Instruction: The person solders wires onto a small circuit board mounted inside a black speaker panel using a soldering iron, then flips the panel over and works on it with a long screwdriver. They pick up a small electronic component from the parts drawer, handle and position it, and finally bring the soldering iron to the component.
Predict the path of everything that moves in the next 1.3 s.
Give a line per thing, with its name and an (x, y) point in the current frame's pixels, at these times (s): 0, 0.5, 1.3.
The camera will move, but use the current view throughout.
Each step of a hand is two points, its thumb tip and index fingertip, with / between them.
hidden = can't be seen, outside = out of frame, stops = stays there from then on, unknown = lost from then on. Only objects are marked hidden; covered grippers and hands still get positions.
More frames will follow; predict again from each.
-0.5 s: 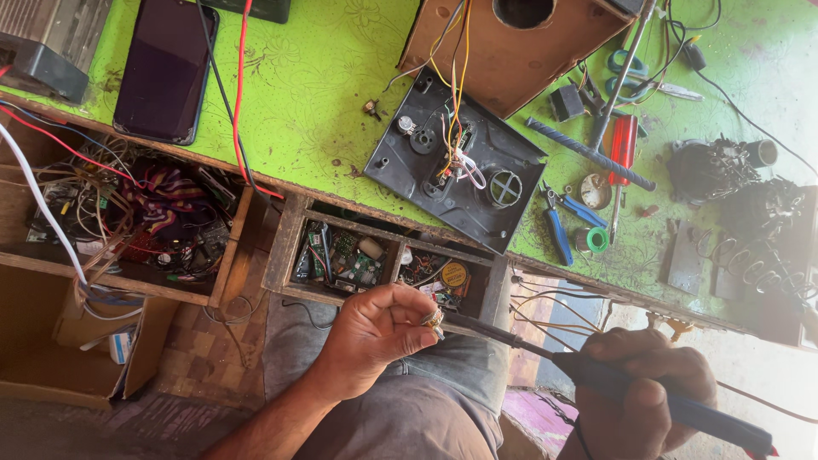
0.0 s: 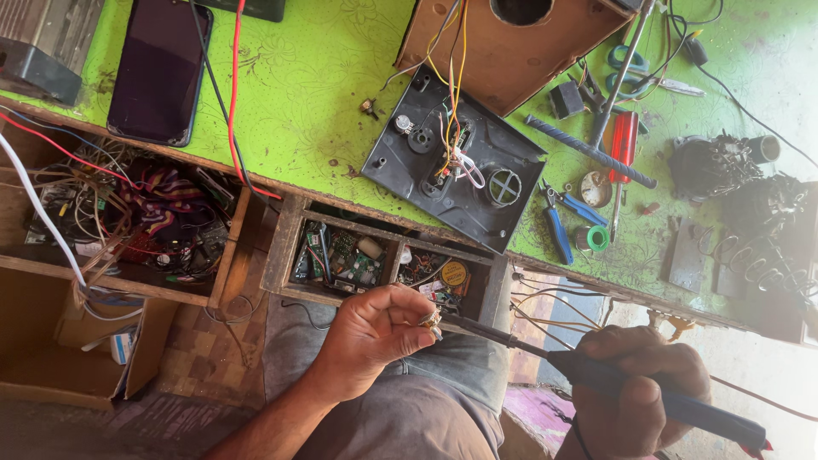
blue-handled soldering iron: (602, 376) (720, 367) (680, 248)
right hand: (653, 390)/(628, 376) (775, 392)/(734, 387) (710, 244)/(697, 245)

